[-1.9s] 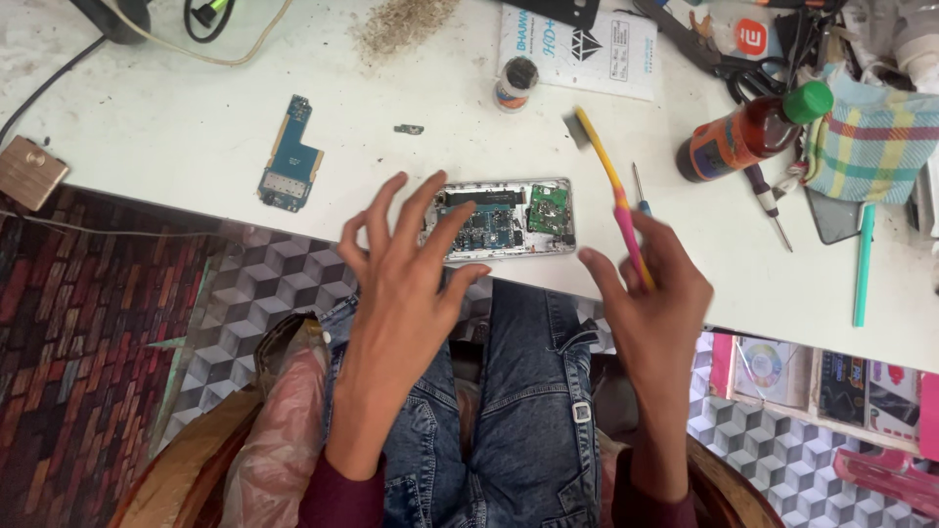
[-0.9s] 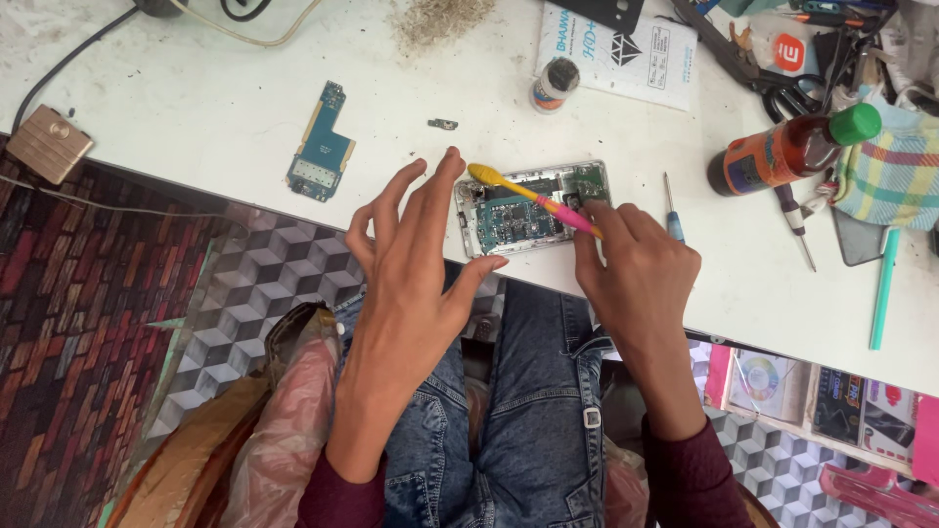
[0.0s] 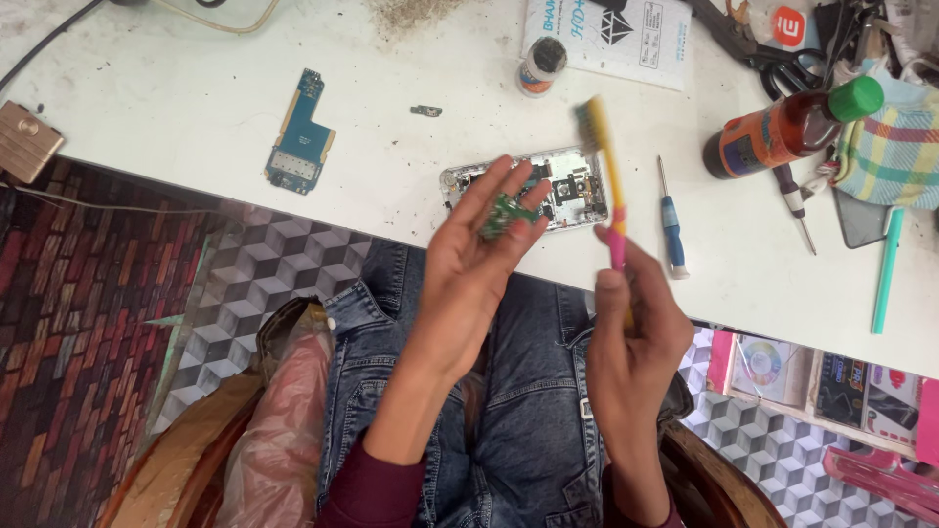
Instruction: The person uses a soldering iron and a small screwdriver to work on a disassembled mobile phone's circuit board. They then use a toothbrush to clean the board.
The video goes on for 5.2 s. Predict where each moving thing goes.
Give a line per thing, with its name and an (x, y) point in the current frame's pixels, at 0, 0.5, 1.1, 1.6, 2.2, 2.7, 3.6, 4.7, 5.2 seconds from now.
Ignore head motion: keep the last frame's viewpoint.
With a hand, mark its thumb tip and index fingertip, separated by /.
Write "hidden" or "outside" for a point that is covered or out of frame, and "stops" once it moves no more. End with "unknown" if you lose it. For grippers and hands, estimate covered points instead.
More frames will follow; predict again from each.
yellow and pink toothbrush: (618, 210) (568, 272) (560, 303) (582, 304) (560, 306) (566, 301) (554, 314) (544, 337) (572, 326)
small green circuit board: (506, 217) (498, 239) (496, 231) (515, 239) (536, 254) (530, 257) (525, 246) (516, 253) (531, 261)
left hand: (526, 223)/(511, 158) (402, 187)/(515, 175) (382, 189)/(501, 170) (401, 192)/(529, 182) (419, 208)/(544, 198) (417, 211)/(528, 195) (410, 215)/(523, 182) (396, 216)/(517, 190) (412, 220)/(535, 199)
right hand: (606, 265)/(603, 233) (586, 301)/(583, 265) (580, 326)/(575, 301) (598, 332)/(601, 308) (579, 333)/(579, 307) (592, 325)/(590, 295) (591, 340)/(587, 309) (569, 356)/(570, 325) (592, 360)/(590, 336)

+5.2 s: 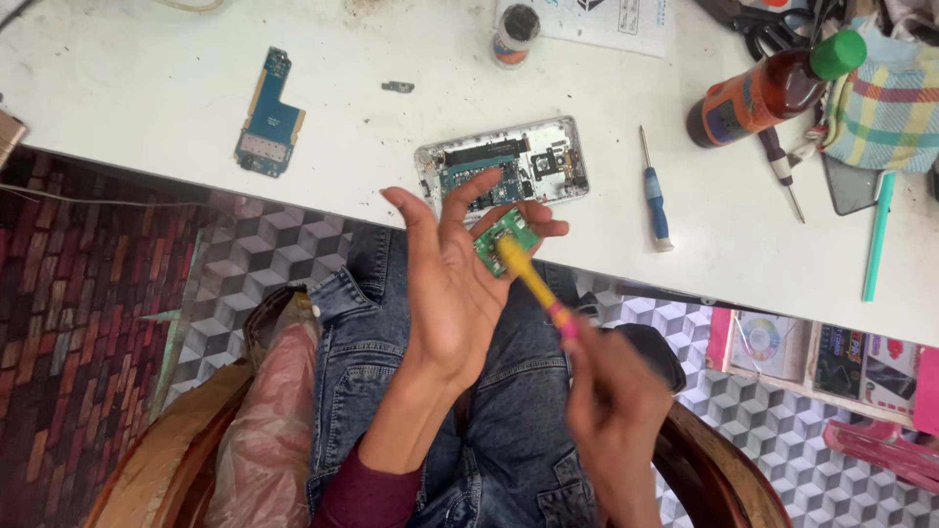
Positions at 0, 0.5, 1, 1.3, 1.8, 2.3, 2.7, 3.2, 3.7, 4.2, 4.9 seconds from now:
yellow and pink toothbrush: (556, 309) (567, 335) (558, 327) (630, 334) (530, 309) (573, 124) (567, 148) (489, 278) (489, 270) (527, 244) (536, 244)
small green circuit board: (508, 242) (511, 253) (524, 260) (531, 269) (519, 278) (557, 154) (533, 152) (532, 172) stops
opened white phone chassis: (502, 167) (502, 167) (502, 167) (502, 167) (502, 167) (502, 167) (486, 173) (491, 181) stops
blue motherboard with exposed chips: (481, 182) (481, 182) (481, 182) (481, 182) (481, 182) (481, 182) (468, 186) (469, 191) stops
left hand: (382, 203)/(511, 180) (378, 202)/(511, 184) (400, 206)/(520, 198) (418, 208)/(532, 199) (425, 223)/(488, 191) (455, 233)/(417, 164) (445, 195)/(417, 135) (424, 190)/(414, 146) (416, 194)/(411, 161) (472, 223)/(457, 174) (472, 273)/(456, 229)
right hand: (577, 343)/(575, 318) (581, 360)/(582, 336) (574, 351)/(577, 326) (591, 342)/(610, 327) (547, 316)/(544, 259) (554, 162)/(601, 132) (544, 179)/(591, 146) (506, 302)/(507, 288) (515, 292)/(510, 279) (552, 270)/(550, 256) (563, 271)/(558, 250)

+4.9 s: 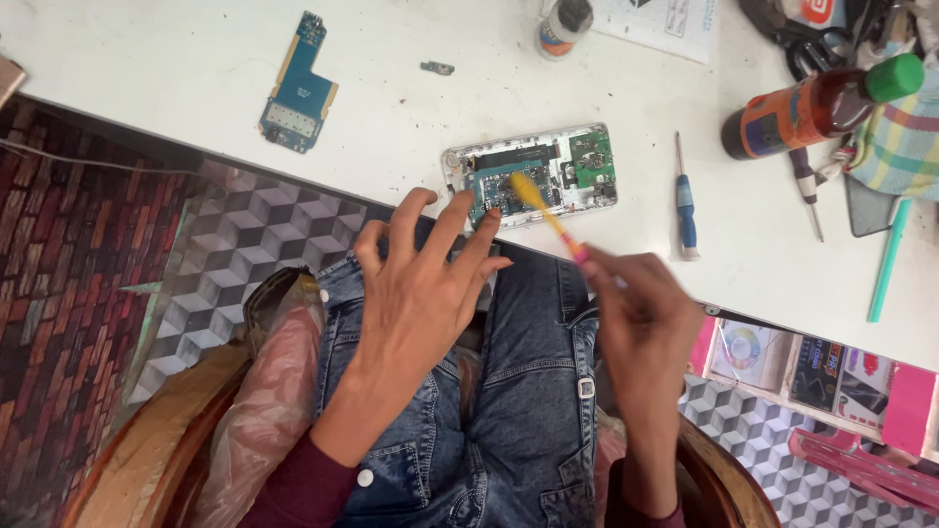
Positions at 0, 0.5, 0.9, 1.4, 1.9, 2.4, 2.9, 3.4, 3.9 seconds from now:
yellow and pink toothbrush: (568, 241) (571, 233) (575, 242) (553, 261) (595, 249) (584, 245) (599, 218) (628, 225) (614, 251)
opened white phone chassis: (530, 175) (526, 177) (523, 177) (534, 182) (537, 190) (545, 187) (551, 186) (551, 187) (553, 197)
blue motherboard with exposed chips: (511, 188) (504, 194) (500, 192) (515, 198) (515, 203) (536, 191) (537, 192) stops
left hand: (502, 266)/(490, 220) (498, 262)/(488, 222) (495, 261)/(484, 224) (490, 247)/(496, 226) (482, 249)/(492, 190) (491, 258)/(512, 209) (492, 254)/(511, 219) (493, 252)/(511, 219) (497, 247)/(511, 219)
right hand: (594, 270)/(591, 248) (591, 257)/(585, 240) (588, 265)/(585, 244) (582, 289)/(576, 270) (615, 264)/(607, 245) (619, 266)/(613, 251) (623, 229)/(618, 215) (647, 240)/(640, 229) (648, 268)/(639, 252)

